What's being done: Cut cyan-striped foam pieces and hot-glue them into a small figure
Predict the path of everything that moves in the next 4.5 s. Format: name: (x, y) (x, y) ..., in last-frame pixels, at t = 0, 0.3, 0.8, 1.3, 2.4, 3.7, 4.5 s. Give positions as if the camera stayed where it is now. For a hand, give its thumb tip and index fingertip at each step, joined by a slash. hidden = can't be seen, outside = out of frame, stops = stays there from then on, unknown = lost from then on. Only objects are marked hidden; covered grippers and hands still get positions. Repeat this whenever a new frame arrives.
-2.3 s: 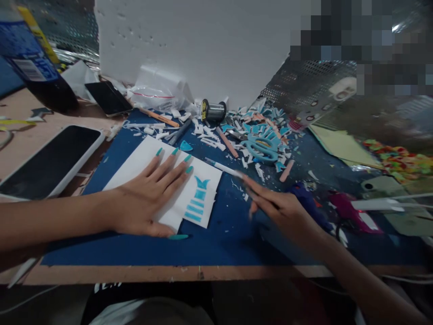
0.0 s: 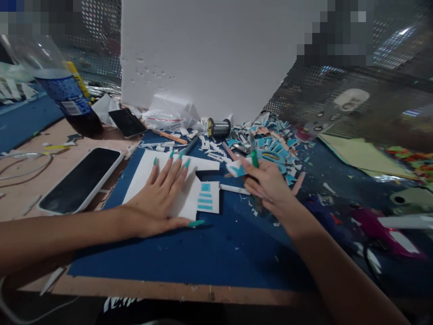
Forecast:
green-handled craft knife: (255, 162) (227, 175) (219, 184) (216, 187) (210, 195) (207, 203) (204, 203)
small white foam piece with cyan crown shape: (235, 169) (211, 193) (198, 196) (197, 198) (191, 193) (193, 199) (196, 191)
left hand: (190, 223)/(191, 169) (194, 217)/(193, 164) (192, 205)/(195, 175) (191, 208)/(202, 182) (189, 206)/(197, 176) (189, 213)/(199, 190) (190, 212)/(195, 174)
right hand: (239, 158)/(252, 172) (210, 181)/(214, 174) (199, 192)/(202, 185) (199, 193)/(200, 193) (214, 194)/(219, 204) (207, 198)/(208, 210) (208, 198)/(207, 207)

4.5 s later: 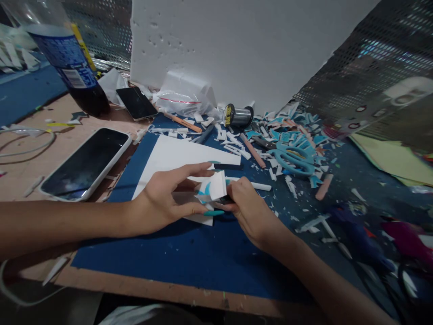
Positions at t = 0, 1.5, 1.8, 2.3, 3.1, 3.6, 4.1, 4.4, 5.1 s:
green-handled craft knife: (222, 202) (209, 202) (209, 202) (206, 203) stops
small white foam piece with cyan crown shape: (214, 188) (211, 192) (212, 193) (213, 196) (213, 194) (214, 198) stops
left hand: (208, 212)/(217, 168) (205, 209)/(215, 179) (204, 210)/(216, 180) (208, 216)/(215, 182) (200, 206)/(218, 179) (204, 211)/(224, 179) stops
right hand: (226, 197)/(225, 207) (233, 195)/(227, 206) (232, 195)/(225, 206) (230, 195)/(221, 204) (233, 195)/(225, 202) (234, 194)/(220, 201) (234, 194)/(219, 201) (231, 193)/(220, 201) (235, 192)/(222, 199)

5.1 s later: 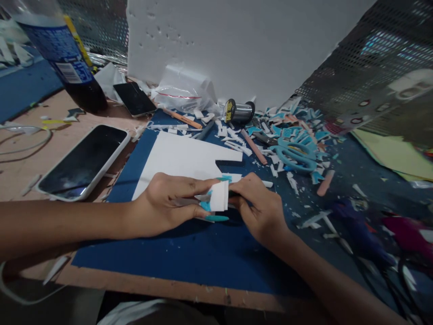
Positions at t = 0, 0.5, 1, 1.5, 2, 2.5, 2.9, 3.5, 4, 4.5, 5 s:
green-handled craft knife: (206, 199) (205, 199) (207, 199) (208, 198) (232, 192) (232, 191) (234, 192) (236, 190) (239, 192) (249, 177) (235, 196)
small white foam piece with cyan crown shape: (216, 198) (216, 198) (218, 200) (217, 201) (216, 201) (216, 202) (219, 204) (217, 198) (211, 205) (208, 197) (206, 198)
left hand: (207, 209)/(229, 178) (208, 212)/(228, 180) (208, 214)/(227, 180) (209, 214)/(231, 180) (208, 212)/(228, 184) (210, 214)/(233, 186) (209, 214)/(230, 187) (205, 207)/(216, 190) (206, 213)/(215, 194) (209, 205)/(216, 186) (212, 210)/(215, 184)
right hand: (237, 189)/(223, 196) (236, 190)/(222, 195) (232, 190)/(223, 197) (236, 188)/(224, 196) (235, 189)/(227, 195) (236, 189)/(227, 196) (237, 191)/(224, 194) (240, 186)/(229, 194) (236, 187)/(230, 195) (251, 179)/(237, 192) (241, 193)/(234, 209)

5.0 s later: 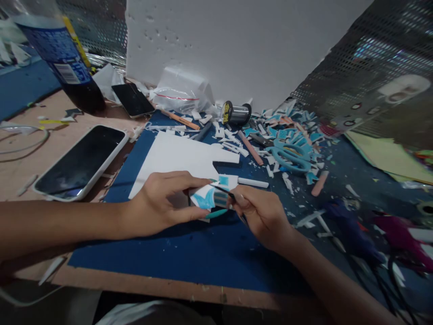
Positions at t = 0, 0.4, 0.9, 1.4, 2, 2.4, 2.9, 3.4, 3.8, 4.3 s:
green-handled craft knife: (231, 196) (228, 194) (229, 195) (226, 197) (225, 198) (224, 202) (223, 204) (222, 205) (220, 207) (219, 211)
left hand: (208, 209)/(212, 184) (206, 208)/(207, 187) (206, 204)/(206, 188) (206, 206)/(207, 197) (202, 195)/(194, 209) (204, 199)/(192, 212) (202, 200)/(198, 212) (203, 200)/(204, 211) (202, 202)/(218, 202) (203, 205)/(223, 194)
right hand: (237, 193)/(230, 208) (232, 192)/(230, 214) (231, 192)/(233, 218) (228, 195)/(232, 221) (226, 195)/(230, 222) (225, 197)/(230, 224) (223, 200)/(231, 227) (223, 200)/(231, 228) (221, 203)/(229, 233) (218, 205)/(230, 235)

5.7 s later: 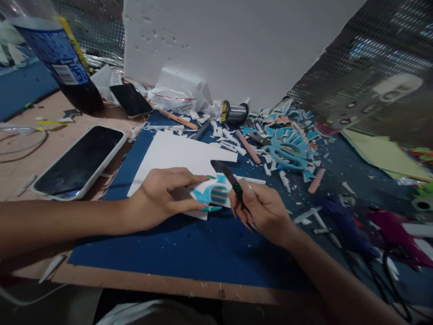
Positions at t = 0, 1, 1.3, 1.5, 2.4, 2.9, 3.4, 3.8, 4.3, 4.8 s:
green-handled craft knife: (236, 186) (226, 186) (226, 185) (227, 185) (224, 192) (221, 194) (227, 194) (217, 200) (218, 198) (216, 201)
left hand: (205, 204)/(211, 182) (201, 201)/(208, 183) (202, 199)/(209, 181) (203, 200)/(210, 183) (199, 204)/(217, 196) (198, 207)/(222, 193) (205, 211)/(217, 157) (200, 203)/(208, 170) (198, 196)/(208, 181) (198, 200)/(209, 175)
right hand: (239, 182)/(234, 210) (231, 189)/(234, 205) (232, 188)/(233, 203) (231, 188)/(231, 203) (227, 194)/(230, 210) (227, 195)/(229, 213) (230, 194)/(219, 200) (223, 197)/(216, 203) (225, 195)/(218, 202) (225, 193)/(221, 203)

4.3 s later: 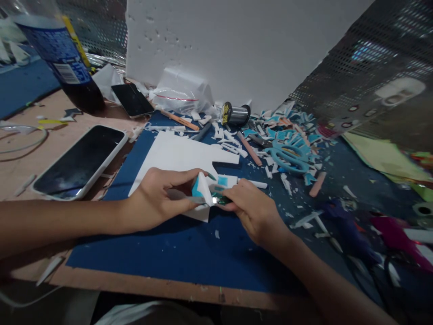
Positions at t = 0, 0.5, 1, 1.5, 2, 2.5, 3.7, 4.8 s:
green-handled craft knife: (219, 200) (217, 204) (217, 208) (220, 210) (217, 206) (221, 203) (221, 208) (223, 210)
small white foam piece with cyan crown shape: (202, 189) (203, 194) (203, 199) (206, 205) (204, 198) (204, 196) (207, 206) (208, 211)
left hand: (199, 199)/(209, 183) (199, 202)/(211, 177) (202, 204)/(210, 181) (205, 212)/(217, 189) (203, 210)/(214, 190) (202, 206)/(212, 186) (204, 212)/(217, 191) (203, 217)/(222, 190)
right hand: (226, 198)/(219, 204) (227, 196)/(221, 206) (229, 197)/(221, 209) (227, 201)/(220, 212) (223, 199)/(220, 204) (228, 194)/(224, 204) (228, 199)/(223, 209) (230, 202)/(224, 212)

